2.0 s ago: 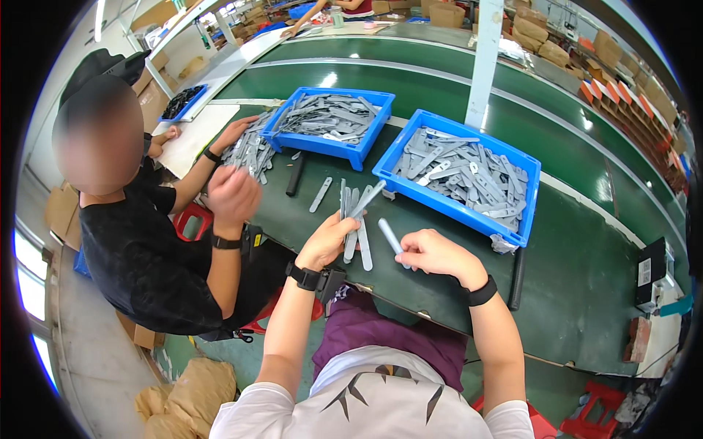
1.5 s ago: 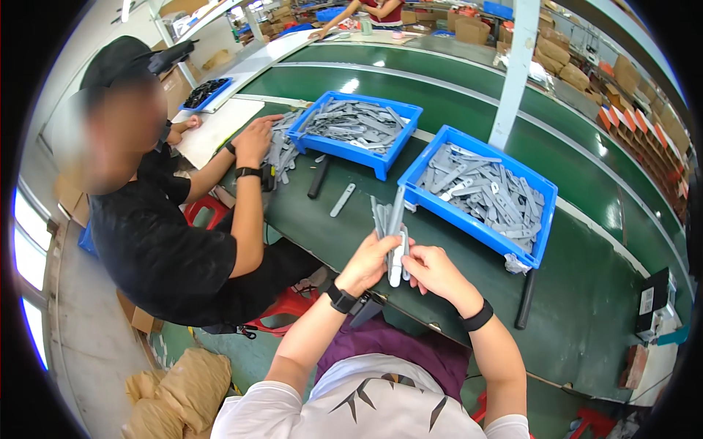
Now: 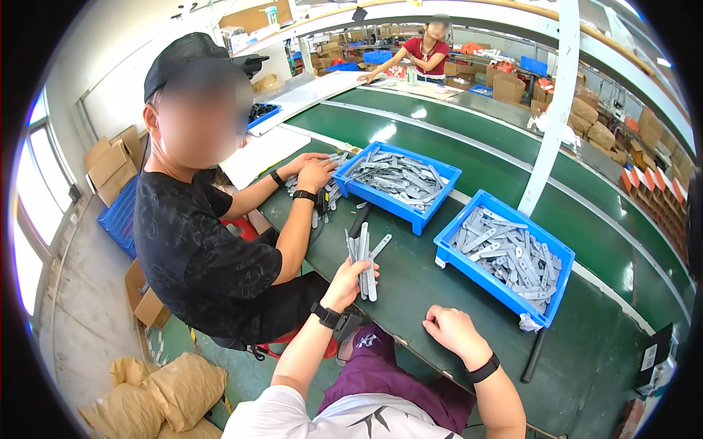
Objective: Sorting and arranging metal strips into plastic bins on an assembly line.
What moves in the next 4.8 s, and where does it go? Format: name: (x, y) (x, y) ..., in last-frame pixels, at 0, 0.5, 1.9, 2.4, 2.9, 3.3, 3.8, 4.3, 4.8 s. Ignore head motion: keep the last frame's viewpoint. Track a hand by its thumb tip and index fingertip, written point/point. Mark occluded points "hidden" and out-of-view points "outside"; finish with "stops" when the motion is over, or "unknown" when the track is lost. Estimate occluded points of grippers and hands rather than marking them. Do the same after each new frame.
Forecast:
bunch of grey metal strips: (364, 260) (363, 261) (342, 215) hidden hidden hidden hidden hidden hidden
left hand: (368, 263)/(370, 254) (366, 263)/(368, 255) (336, 204)/(342, 203) (324, 218)/(314, 201) (362, 236)/(359, 227) (377, 254)/(371, 250) (454, 247)/(454, 218) (98, 264)/(86, 260) (353, 385)/(351, 375)

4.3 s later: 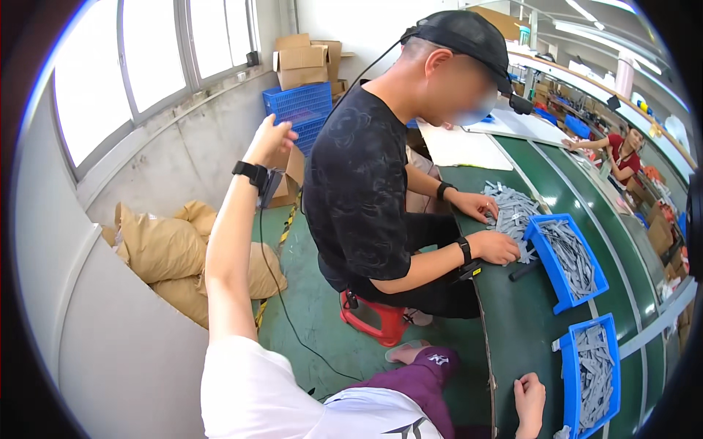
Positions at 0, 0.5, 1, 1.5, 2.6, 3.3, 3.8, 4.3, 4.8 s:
left hand: (291, 126)/(274, 113) (412, 385)/(416, 376) (438, 397)/(449, 379) (450, 397)/(450, 383) (438, 436)/(454, 434) (431, 433)/(447, 434) (446, 400)/(449, 397) (508, 289)/(513, 281) (524, 298)/(528, 290)
right hand: (518, 383)/(522, 385) (519, 381)/(524, 383) (520, 381)/(525, 384) (520, 383)/(525, 385) (509, 375)/(515, 376) (530, 429)/(535, 428) (534, 411)/(536, 413) (501, 411)/(503, 414) (487, 421)/(493, 422)

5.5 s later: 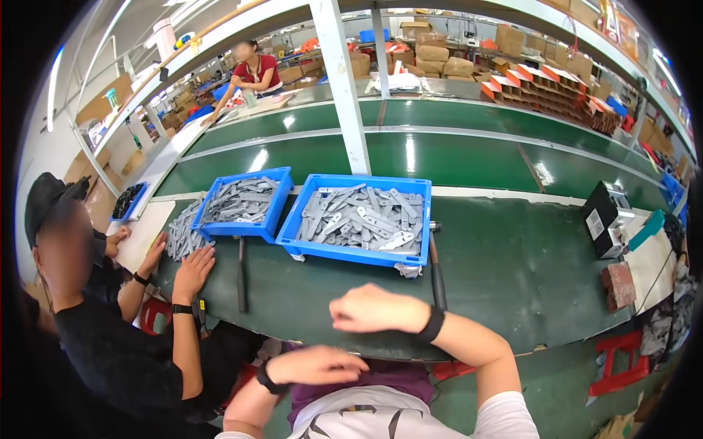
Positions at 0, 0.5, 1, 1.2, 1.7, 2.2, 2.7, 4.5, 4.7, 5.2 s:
blue plastic bin of metal strips: (357, 219) (357, 219) (357, 219) (357, 219) (357, 219) (357, 219) (357, 219) (357, 219) (355, 222) (379, 212)
grey metal strip: hidden hidden (394, 192) (388, 197) (369, 221) hidden hidden hidden hidden hidden
left hand: (354, 374)/(363, 366) (332, 250)/(329, 247) (333, 255)/(330, 252) (333, 256)/(330, 252) (355, 256)/(354, 227) (358, 232)/(341, 207) (331, 219)/(333, 199) (258, 210)/(260, 186) (258, 211)/(261, 188) (250, 201)/(254, 184)
right hand: (340, 321)/(344, 315) (392, 227)/(388, 218) (394, 206)/(393, 206) (394, 209)/(393, 208) (377, 235)/(375, 232) (393, 249)/(402, 208) (395, 249)/(395, 217) (375, 275)/(377, 257) (382, 271)/(383, 261) (402, 255)/(403, 250)

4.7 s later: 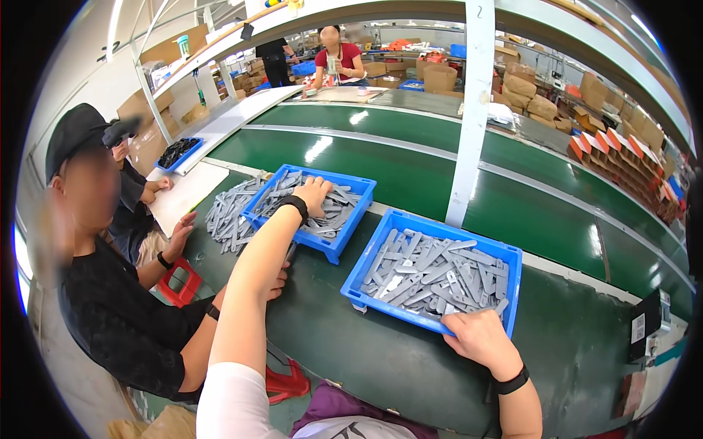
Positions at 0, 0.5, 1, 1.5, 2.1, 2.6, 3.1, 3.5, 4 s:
blue plastic bin of metal strips: (435, 273) (462, 269) (461, 265) (461, 268) stops
handful of grey metal strips: hidden (318, 190) (323, 172) (333, 191) (333, 288) stops
grey metal strip: hidden hidden hidden hidden (402, 313) (402, 313) (419, 308) (393, 336) (394, 341)
left hand: (319, 216)/(329, 191) (314, 202)/(322, 185) (313, 189)/(315, 170) (328, 207)/(327, 182) (321, 293)/(318, 258) (332, 352)/(326, 326) (324, 346)/(318, 324) (317, 352)/(311, 337) (322, 350)/(315, 338)
right hand: (448, 336)/(453, 328) (472, 324)/(475, 318) (472, 323)/(475, 316) (472, 323)/(476, 315) (474, 320)/(477, 312) (415, 358)/(413, 334) (421, 344)/(425, 324) (416, 356)/(413, 343) (368, 308)/(359, 299)

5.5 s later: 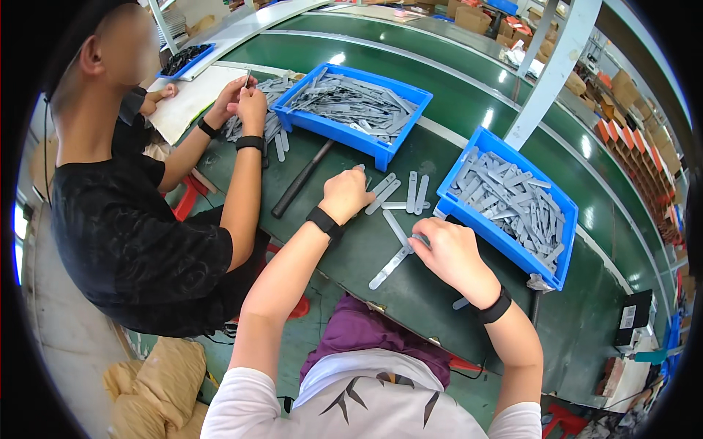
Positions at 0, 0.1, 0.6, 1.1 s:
grey metal strip: (421, 239) (419, 240) (440, 207) (446, 225)
grey metal strip: (381, 185) (376, 184) (415, 234) (432, 224)
left hand: (368, 195)/(358, 182) (369, 198)/(362, 186) (422, 230)/(415, 216) (437, 204)/(433, 196)
right hand: (415, 241)/(420, 236) (413, 241)/(418, 235) (427, 219)/(417, 217) (437, 227)/(433, 229)

